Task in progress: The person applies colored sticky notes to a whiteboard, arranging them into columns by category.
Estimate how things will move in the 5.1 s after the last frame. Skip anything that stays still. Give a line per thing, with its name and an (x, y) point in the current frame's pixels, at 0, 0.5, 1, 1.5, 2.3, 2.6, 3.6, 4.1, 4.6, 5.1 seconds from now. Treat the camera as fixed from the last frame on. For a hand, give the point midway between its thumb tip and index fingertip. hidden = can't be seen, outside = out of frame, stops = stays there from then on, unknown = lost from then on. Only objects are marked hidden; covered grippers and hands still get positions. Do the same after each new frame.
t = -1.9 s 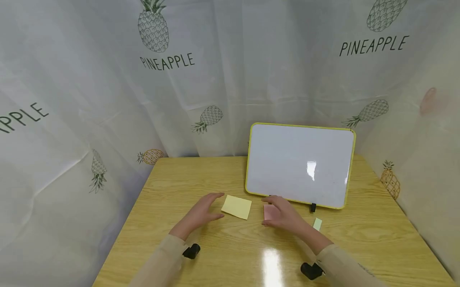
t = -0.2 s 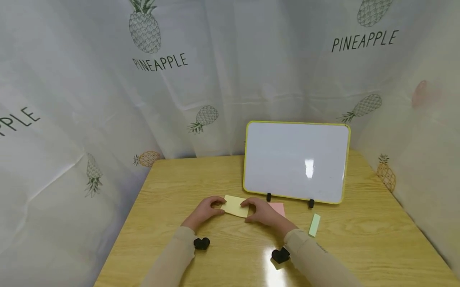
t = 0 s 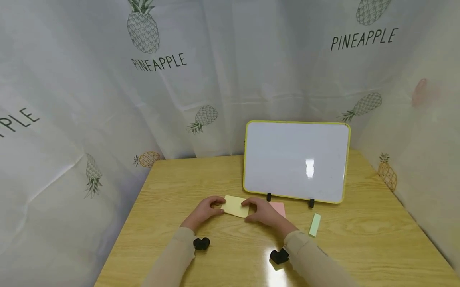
yellow sticky note pad: (235, 206) (235, 207) (234, 212) stops
yellow sticky note: (235, 206) (235, 207) (235, 205) (235, 205) (235, 205) (236, 204) (239, 201) (239, 199) (240, 195) (244, 189)
left hand: (226, 209) (226, 208) (225, 208) (225, 210) (228, 210) (226, 210) (229, 219) stops
right hand: (243, 216) (243, 216) (244, 216) (245, 213) (246, 209) (247, 208) (248, 203) (250, 200) (251, 197) (255, 193)

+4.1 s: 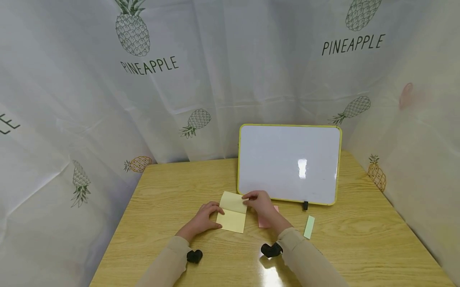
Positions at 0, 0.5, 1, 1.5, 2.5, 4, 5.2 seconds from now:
yellow sticky note: (234, 203) (234, 199) (238, 193) (244, 189) (250, 176) (254, 151) (255, 139)
left hand: (223, 223) (223, 223) (223, 222) (225, 215) (237, 183) (243, 153) (245, 140)
right hand: (244, 203) (246, 201) (250, 196) (255, 189) (262, 183) (266, 157) (268, 144)

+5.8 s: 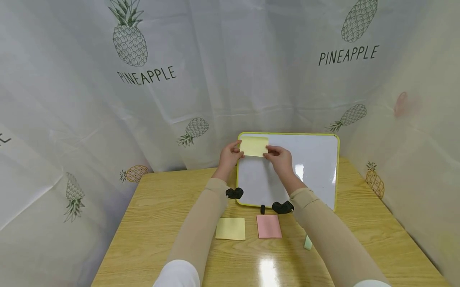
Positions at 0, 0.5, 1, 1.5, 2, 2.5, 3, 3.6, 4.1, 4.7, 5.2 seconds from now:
left hand: (243, 147) (244, 147) (244, 145) (245, 146) (246, 147) (247, 146) (252, 147) (259, 147) (265, 147) (273, 150) (273, 167)
right hand: (267, 151) (266, 152) (266, 152) (267, 153) (273, 159) (277, 180) (282, 209) (288, 223) (288, 231) stops

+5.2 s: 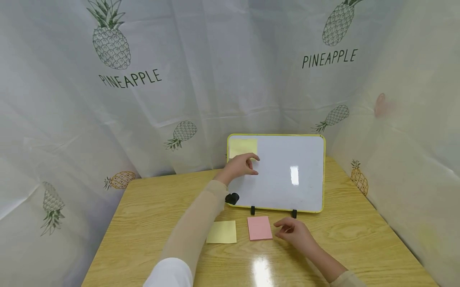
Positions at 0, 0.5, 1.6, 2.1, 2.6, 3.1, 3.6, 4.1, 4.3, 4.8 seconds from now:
left hand: (261, 168) (254, 191) (227, 231) (219, 239) (217, 242) (216, 240) (216, 238) stops
right hand: (277, 234) (271, 230) (238, 234) (228, 239) (226, 242) (225, 242) (226, 242) (226, 242) (225, 241) (227, 237)

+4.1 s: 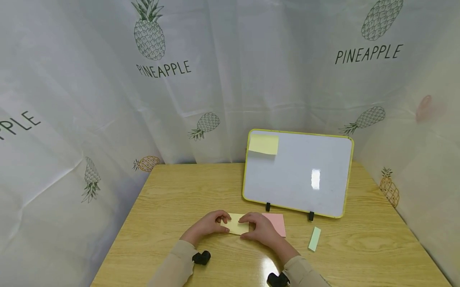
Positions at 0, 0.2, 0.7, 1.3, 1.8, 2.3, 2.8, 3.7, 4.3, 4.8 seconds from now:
yellow sticky note: (235, 224) (235, 224) (234, 221) (236, 221) (236, 218) (237, 214) (239, 215) (240, 214) (241, 214) (243, 211)
right hand: (240, 233) (240, 233) (241, 229) (244, 224) (245, 220) (247, 216) (247, 219) (246, 220) (250, 215) (251, 212)

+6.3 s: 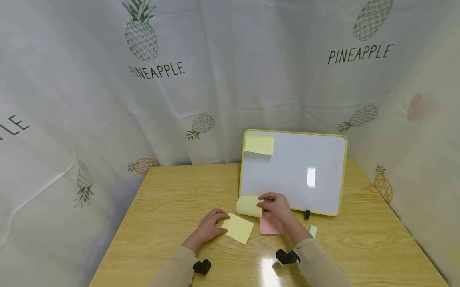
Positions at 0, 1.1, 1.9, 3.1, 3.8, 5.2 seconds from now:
yellow sticky note: (249, 206) (254, 198) (257, 186) (258, 168) stops
left hand: (229, 228) (241, 200) (245, 185) (248, 168) stops
right hand: (259, 204) (271, 198) (270, 194) (271, 173) stops

